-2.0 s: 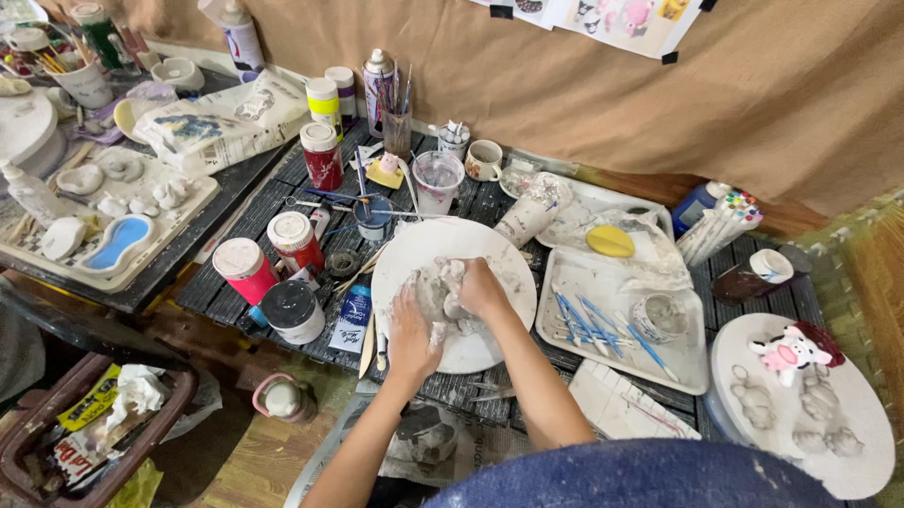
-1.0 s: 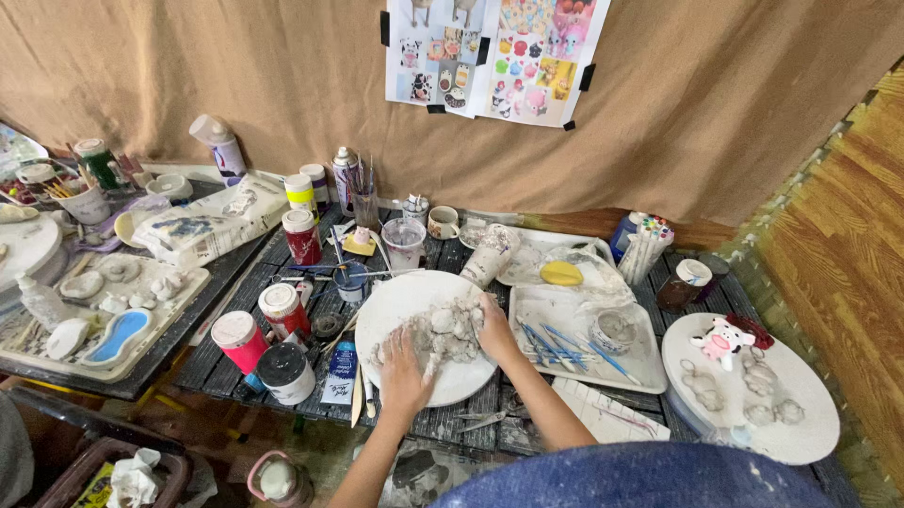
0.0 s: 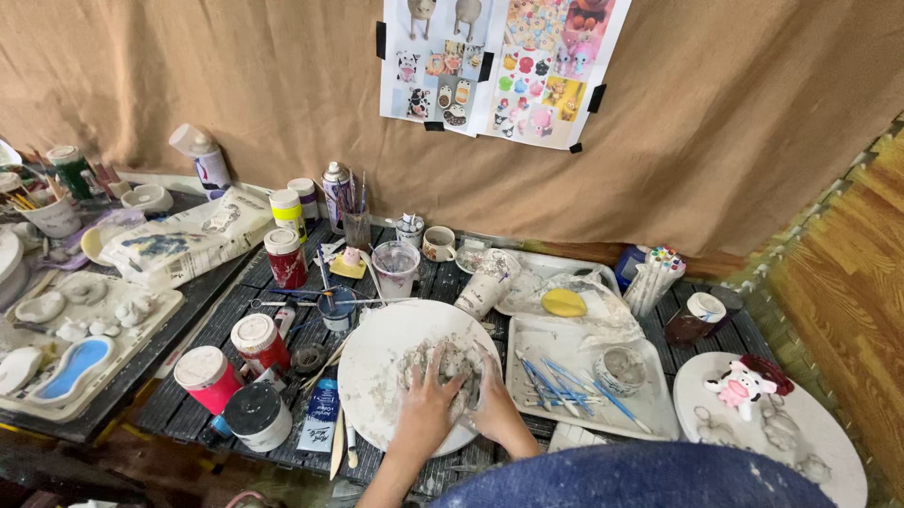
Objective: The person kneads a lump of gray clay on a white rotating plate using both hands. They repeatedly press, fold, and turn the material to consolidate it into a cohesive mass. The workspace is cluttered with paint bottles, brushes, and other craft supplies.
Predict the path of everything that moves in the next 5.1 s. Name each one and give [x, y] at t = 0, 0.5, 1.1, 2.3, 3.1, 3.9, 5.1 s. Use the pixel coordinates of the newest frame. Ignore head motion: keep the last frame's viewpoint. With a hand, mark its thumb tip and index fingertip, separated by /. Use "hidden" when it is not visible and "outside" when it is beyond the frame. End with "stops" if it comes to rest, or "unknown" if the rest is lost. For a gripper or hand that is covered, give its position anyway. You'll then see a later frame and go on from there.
lump of gray clay: [446, 375] [458, 374] [414, 373] [421, 374] [416, 372] [452, 381] [434, 371]
left hand: [455, 406]/[466, 372] [448, 393]/[458, 361] [383, 388]/[379, 361] [385, 393]/[379, 364] [386, 386]/[372, 364] [459, 413]/[454, 346] [398, 381]/[380, 339]
right hand: [458, 406]/[483, 344] [478, 396]/[502, 349] [418, 361]/[408, 340] [438, 361]/[451, 332] [407, 366]/[418, 340] [481, 359]/[471, 347] [447, 384]/[464, 356]

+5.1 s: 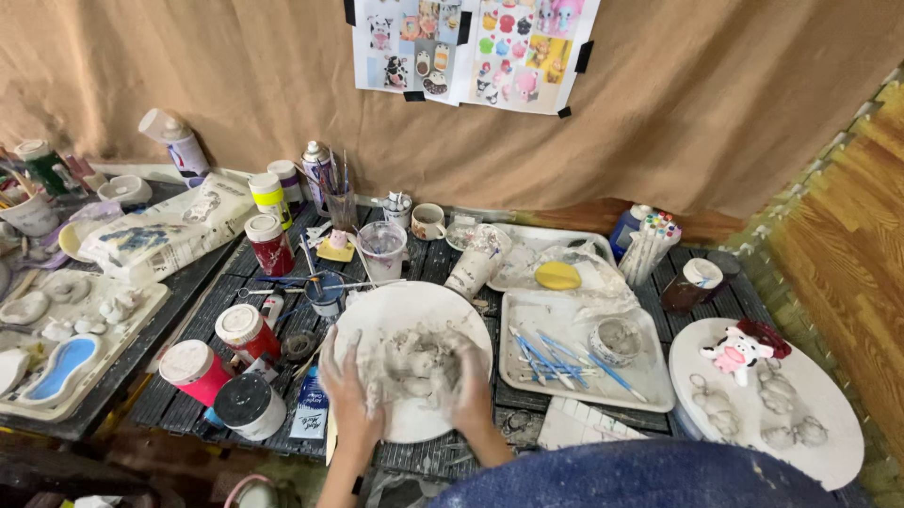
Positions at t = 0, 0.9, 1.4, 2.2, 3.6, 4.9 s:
lump of gray clay: [417, 361] [402, 362] [403, 364] [390, 361] [393, 369] [409, 368]
left hand: [378, 374]/[359, 333] [394, 387]/[362, 357] [391, 395]/[360, 361] [387, 389]/[356, 359] [371, 388]/[349, 355] [396, 387]/[359, 361]
right hand: [431, 373]/[448, 344] [398, 368]/[394, 333] [392, 377]/[413, 323] [389, 376]/[390, 334] [396, 382]/[399, 367] [420, 356]/[433, 328]

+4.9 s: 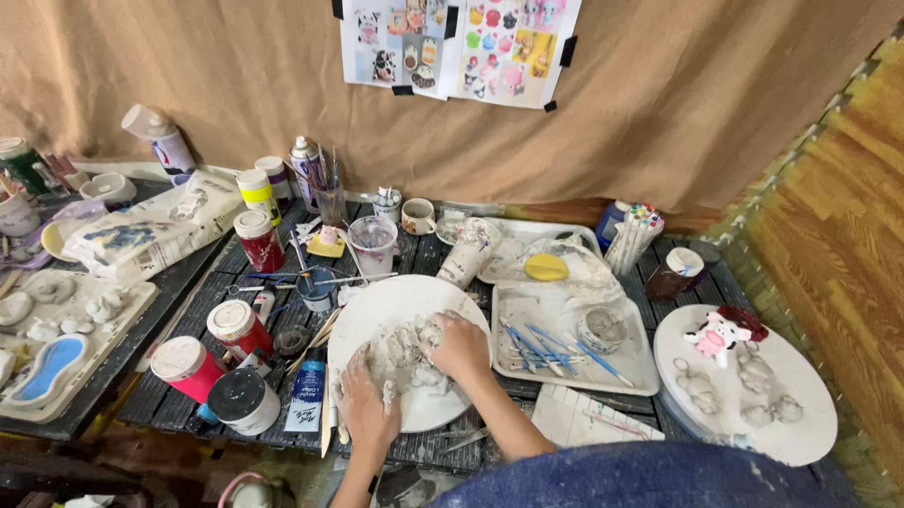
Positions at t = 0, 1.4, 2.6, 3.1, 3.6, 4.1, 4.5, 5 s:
lump of gray clay: [410, 354] [407, 357] [427, 355] [415, 354] [400, 356] [403, 352] [401, 351] [427, 349]
left hand: [397, 372]/[361, 347] [401, 379]/[360, 353] [398, 378]/[368, 351] [397, 379]/[373, 351] [399, 382]/[362, 355] [426, 389]/[372, 349] [415, 385]/[372, 346] [419, 394]/[373, 347]
right hand: [421, 342]/[434, 315] [406, 334]/[427, 328] [513, 309]/[500, 318] [431, 340]/[416, 314] [373, 366]/[391, 360] [383, 336]/[396, 347] [384, 324]/[394, 325] [478, 291]/[466, 294]

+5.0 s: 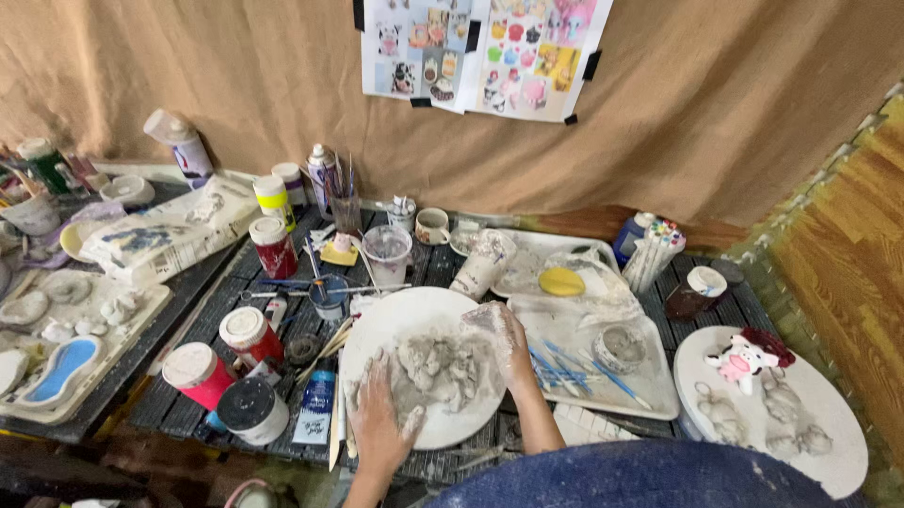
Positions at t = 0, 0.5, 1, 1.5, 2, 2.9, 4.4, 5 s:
left hand: [428, 413]/[382, 364] [429, 351]/[422, 338] [429, 333]/[422, 339] [423, 327]/[416, 348] [412, 349]/[397, 320] [405, 390]/[380, 359] [402, 419]/[375, 379] [405, 408]/[374, 372]
right hand: [489, 308]/[476, 311] [440, 364]/[444, 349] [435, 364]/[441, 352] [439, 369]/[448, 375] [438, 354]/[463, 323] [412, 363]/[402, 344] [427, 341]/[434, 340] [420, 392]/[446, 352]

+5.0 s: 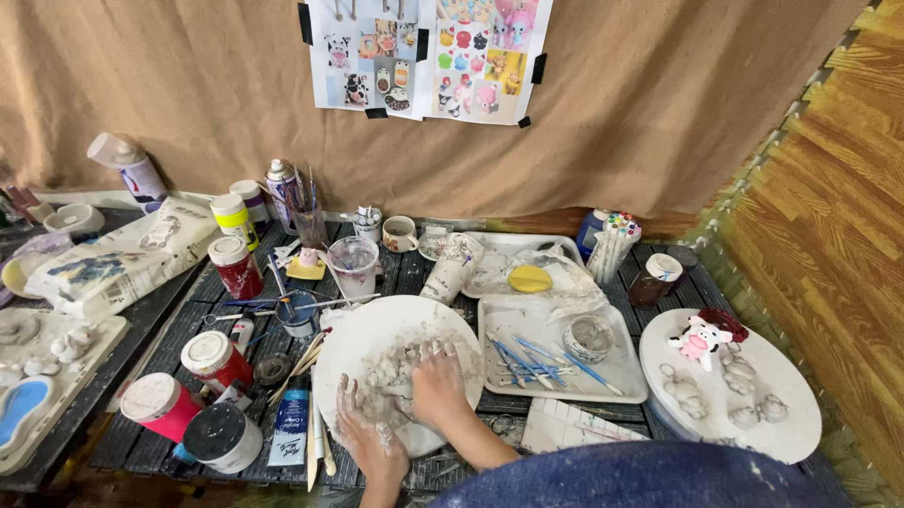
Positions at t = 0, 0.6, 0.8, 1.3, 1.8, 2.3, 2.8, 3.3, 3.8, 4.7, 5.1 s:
lump of gray clay: [403, 377] [407, 378] [404, 375] [400, 382] [391, 381] [387, 377] [386, 380] [401, 378] [426, 366] [417, 373] [418, 373]
left hand: [381, 417]/[349, 384] [392, 419]/[359, 392] [386, 419]/[362, 391] [372, 418]/[360, 387] [386, 424]/[358, 385] [370, 428]/[320, 398] [368, 427]/[320, 399] [371, 418]/[351, 383] [430, 385]/[416, 350] [421, 359]/[407, 359] [403, 366]/[388, 333]
right hand: [398, 400]/[422, 356] [397, 403]/[418, 348] [412, 393]/[434, 341] [389, 397]/[363, 355] [368, 381]/[369, 374] [357, 376]/[376, 341] [383, 390]/[378, 352] [392, 357]/[403, 320] [441, 342]/[441, 326] [430, 364]/[431, 361] [423, 356]/[439, 334]

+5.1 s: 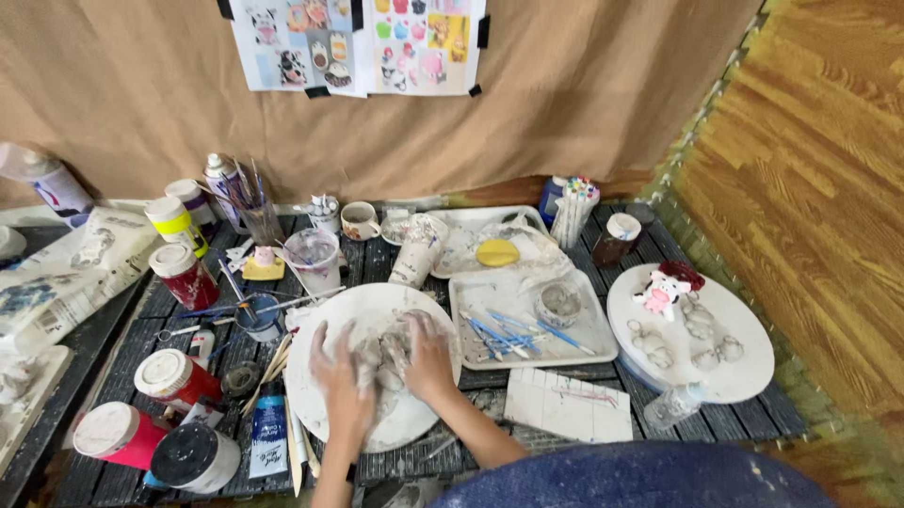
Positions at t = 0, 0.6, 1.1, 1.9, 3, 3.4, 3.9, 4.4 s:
left hand: [368, 355]/[349, 322] [318, 378]/[289, 355] [327, 377]/[299, 356] [339, 393]/[327, 361] [339, 378]/[332, 356] [341, 385]/[336, 360] [338, 367]/[340, 350] [336, 369]/[340, 354]
right hand: [390, 340]/[405, 316] [348, 382]/[339, 348] [357, 363]/[344, 348] [406, 361]/[413, 346] [382, 339]/[396, 321] [385, 340]/[407, 310] [401, 408]/[399, 383] [384, 363]/[379, 310]

